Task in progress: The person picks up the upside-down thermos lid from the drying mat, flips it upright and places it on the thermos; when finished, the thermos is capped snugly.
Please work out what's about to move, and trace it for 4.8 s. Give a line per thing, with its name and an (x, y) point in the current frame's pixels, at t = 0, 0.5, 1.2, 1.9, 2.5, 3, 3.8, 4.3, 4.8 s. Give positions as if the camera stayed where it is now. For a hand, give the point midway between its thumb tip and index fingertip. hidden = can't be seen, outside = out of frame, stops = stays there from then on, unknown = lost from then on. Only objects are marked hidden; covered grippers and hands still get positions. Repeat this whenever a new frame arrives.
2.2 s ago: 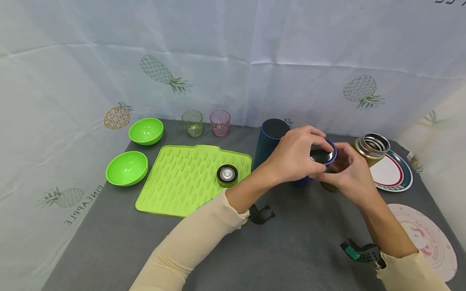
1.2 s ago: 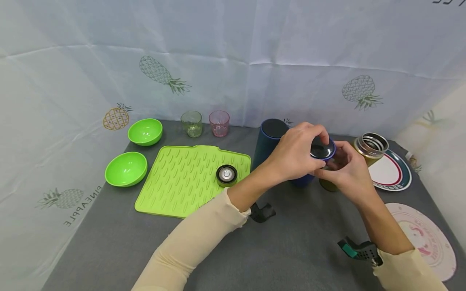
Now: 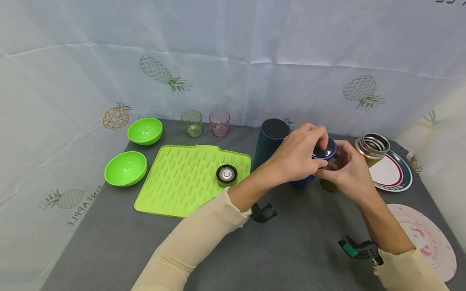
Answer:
gold thermos lid with steel top: (226, 175) (226, 175) (226, 175) (226, 175) (226, 175) (227, 175) (227, 174) (227, 174) (238, 173)
royal blue thermos lid with black top: (323, 150) (324, 148) (325, 141) (328, 137) stops
royal blue thermos body: (306, 176) (306, 175) (308, 169) (314, 157) stops
left hand: (327, 156) (331, 152) (331, 148) (335, 149) (333, 146) (269, 140) (224, 172) (229, 177) (240, 176)
right hand: (321, 158) (322, 157) (322, 153) (325, 147) (329, 148) (336, 166) (289, 175) (271, 177) (268, 178)

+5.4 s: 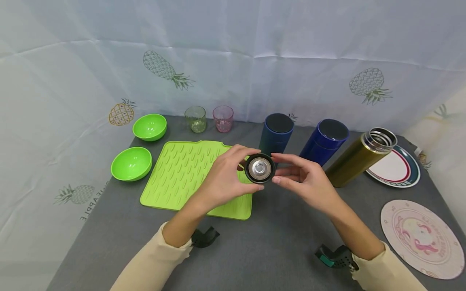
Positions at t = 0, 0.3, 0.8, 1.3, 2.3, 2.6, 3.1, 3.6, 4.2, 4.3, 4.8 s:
gold thermos lid with steel top: (259, 168) (264, 168) (270, 165) (276, 163) (292, 151) (300, 148) (312, 144) (331, 138) (360, 128) (365, 127) (377, 124)
left hand: (262, 172) (267, 172) (272, 168) (271, 153) (290, 150) (299, 149) (312, 147) (334, 141) (366, 133) (371, 132) (384, 128)
right hand: (275, 168) (278, 169) (284, 166) (290, 165) (310, 152) (317, 150) (328, 148) (348, 142) (377, 135) (382, 134) (406, 133)

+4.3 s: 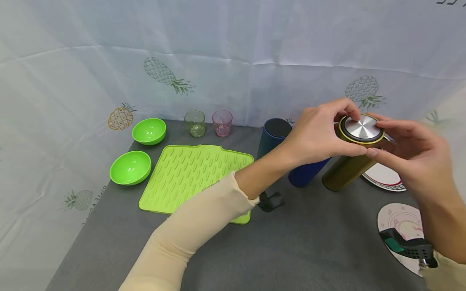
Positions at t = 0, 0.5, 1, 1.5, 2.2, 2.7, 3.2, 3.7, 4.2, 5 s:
gold thermos lid with steel top: (361, 131) (372, 128) (376, 128) (379, 135) (379, 150) (378, 156) (375, 164) (376, 166) (382, 166) (377, 173)
gold thermos body: (349, 167) (349, 167) (349, 167) (353, 168) (352, 172) (356, 181) (357, 188) stops
left hand: (366, 136) (379, 132) (383, 131) (384, 141) (381, 156) (382, 163) (379, 171) (380, 174) (385, 175) (379, 179)
right hand: (377, 138) (399, 137) (385, 148) (372, 154) (370, 163) (377, 171) (376, 180) stops

